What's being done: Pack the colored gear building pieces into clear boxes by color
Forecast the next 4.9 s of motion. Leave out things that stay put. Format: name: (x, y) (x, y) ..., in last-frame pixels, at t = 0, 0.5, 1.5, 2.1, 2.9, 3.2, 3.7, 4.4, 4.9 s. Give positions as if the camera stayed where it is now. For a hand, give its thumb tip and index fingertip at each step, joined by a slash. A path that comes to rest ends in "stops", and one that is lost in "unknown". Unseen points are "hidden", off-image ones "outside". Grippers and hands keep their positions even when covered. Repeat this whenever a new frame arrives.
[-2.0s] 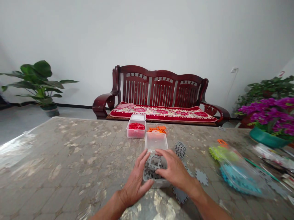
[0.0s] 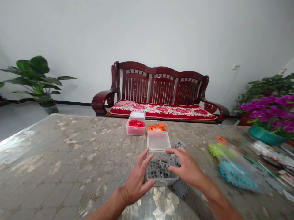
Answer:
gray perforated gear piece: (180, 145) (179, 148) (156, 160) (154, 167) hidden hidden hidden hidden hidden
gray perforated gear piece: hidden hidden (179, 148) (179, 148) (178, 149) (159, 167) (154, 171) hidden hidden
gray perforated gear piece: hidden hidden hidden hidden hidden (179, 148) (179, 148) (179, 150) (168, 165)
right hand: (173, 168)/(165, 152) (182, 150)/(178, 143) (165, 165)/(157, 148) (178, 160)/(172, 151) (180, 151)/(179, 141) (167, 172)/(160, 158) (180, 147)/(181, 139) (181, 151)/(179, 139) (175, 172)/(164, 167)

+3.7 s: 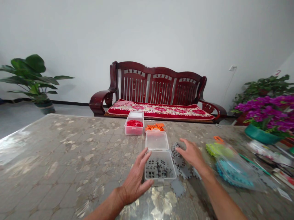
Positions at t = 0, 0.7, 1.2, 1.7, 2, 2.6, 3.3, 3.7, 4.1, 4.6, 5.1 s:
gray perforated gear piece: (177, 149) (176, 150) (165, 164) (164, 167) hidden hidden hidden hidden hidden hidden hidden
gray perforated gear piece: hidden hidden hidden (177, 148) (178, 148) (179, 148) (166, 156) (161, 167) (163, 169) hidden hidden
right hand: (178, 147)/(179, 139) (179, 151)/(177, 139) (173, 171)/(162, 167) (169, 171)/(161, 175) (176, 154)/(169, 153) (180, 151)/(180, 141) (171, 162)/(165, 146) (159, 166)/(153, 163) (176, 151)/(172, 145) (181, 152)/(179, 143) (175, 153)/(174, 142)

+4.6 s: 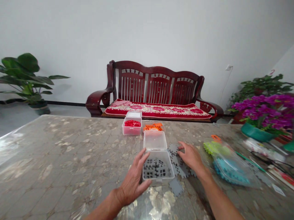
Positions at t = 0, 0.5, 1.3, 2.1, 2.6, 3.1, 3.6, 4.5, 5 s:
gray solid gear piece: hidden hidden (178, 144) (162, 155) (156, 157) (151, 163) hidden hidden hidden
right hand: (180, 151)/(178, 143) (174, 153)/(172, 141) (179, 149)/(182, 138) (169, 163)/(163, 148) (163, 165)/(157, 149) (165, 167)/(160, 162) (175, 153)/(170, 152) (181, 153)/(175, 146) (178, 151)/(174, 140)

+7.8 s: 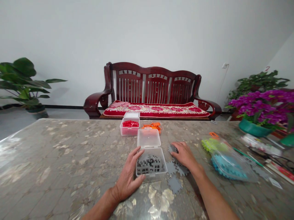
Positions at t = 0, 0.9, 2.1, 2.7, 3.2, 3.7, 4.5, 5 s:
gray solid gear piece: (173, 149) (170, 145) (145, 168) hidden hidden hidden hidden hidden
gray solid gear piece: hidden hidden (174, 151) (177, 159) (164, 154) (158, 165) (158, 167) hidden
gray solid gear piece: (182, 170) (182, 170) (182, 170) hidden hidden hidden (183, 170) (168, 156)
left hand: (144, 173)/(144, 152) (146, 175)/(142, 149) (147, 173)/(149, 161) (147, 173)/(149, 158) (146, 174)/(147, 157) (145, 173)/(150, 161) (147, 173)/(143, 150) (147, 173)/(143, 150)
right hand: (173, 152)/(171, 144) (171, 151)/(170, 138) (173, 152)/(172, 144) (180, 163)/(177, 152) (170, 161)/(160, 147) (163, 166)/(155, 166) (189, 178)/(177, 166) (172, 162)/(165, 145)

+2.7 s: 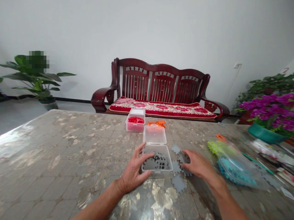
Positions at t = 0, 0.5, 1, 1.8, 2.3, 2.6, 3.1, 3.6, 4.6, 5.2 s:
gray solid gear piece: (181, 159) (170, 152) (163, 163) (164, 165) hidden hidden hidden hidden hidden hidden
gray solid gear piece: hidden hidden hidden (187, 170) (173, 154) (163, 153) (162, 157) (162, 156) hidden hidden
gray solid gear piece: (176, 149) (176, 149) (176, 149) (176, 149) hidden hidden hidden (177, 149) (150, 157) (149, 159)
left hand: (152, 169)/(154, 155) (151, 170)/(152, 154) (150, 169)/(155, 158) (152, 169)/(149, 147) stops
right hand: (184, 163)/(182, 152) (175, 160)/(166, 145) (169, 164)/(160, 163) (193, 179)/(181, 165) (178, 160)/(171, 143) (164, 157)/(156, 147) (163, 155)/(158, 153) (176, 152)/(176, 143) (156, 149)/(152, 143) (152, 165)/(149, 156)

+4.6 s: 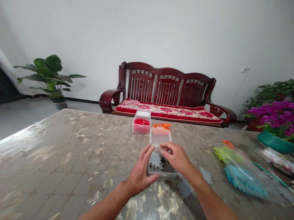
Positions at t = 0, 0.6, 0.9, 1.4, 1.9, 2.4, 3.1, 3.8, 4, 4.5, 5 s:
gray solid gear piece: (206, 175) (206, 175) (206, 175) (206, 175) (206, 175) (206, 175) (205, 173) (183, 158) (170, 160) (169, 166) (169, 166)
left hand: (158, 172)/(154, 147) (156, 171)/(154, 148) (159, 173)/(154, 147) (159, 173)/(155, 148) (157, 172)/(155, 149) (154, 172)/(158, 157) (154, 170)/(154, 150) stops
right hand: (162, 152)/(158, 145) (158, 167)/(155, 158) (159, 160)/(156, 154) (159, 157)/(155, 159) (158, 158)/(156, 157) (169, 152)/(164, 150) (210, 181)/(203, 165) (188, 165)/(184, 148) (176, 166)/(168, 151) (177, 160)/(169, 158) (188, 177)/(173, 165)

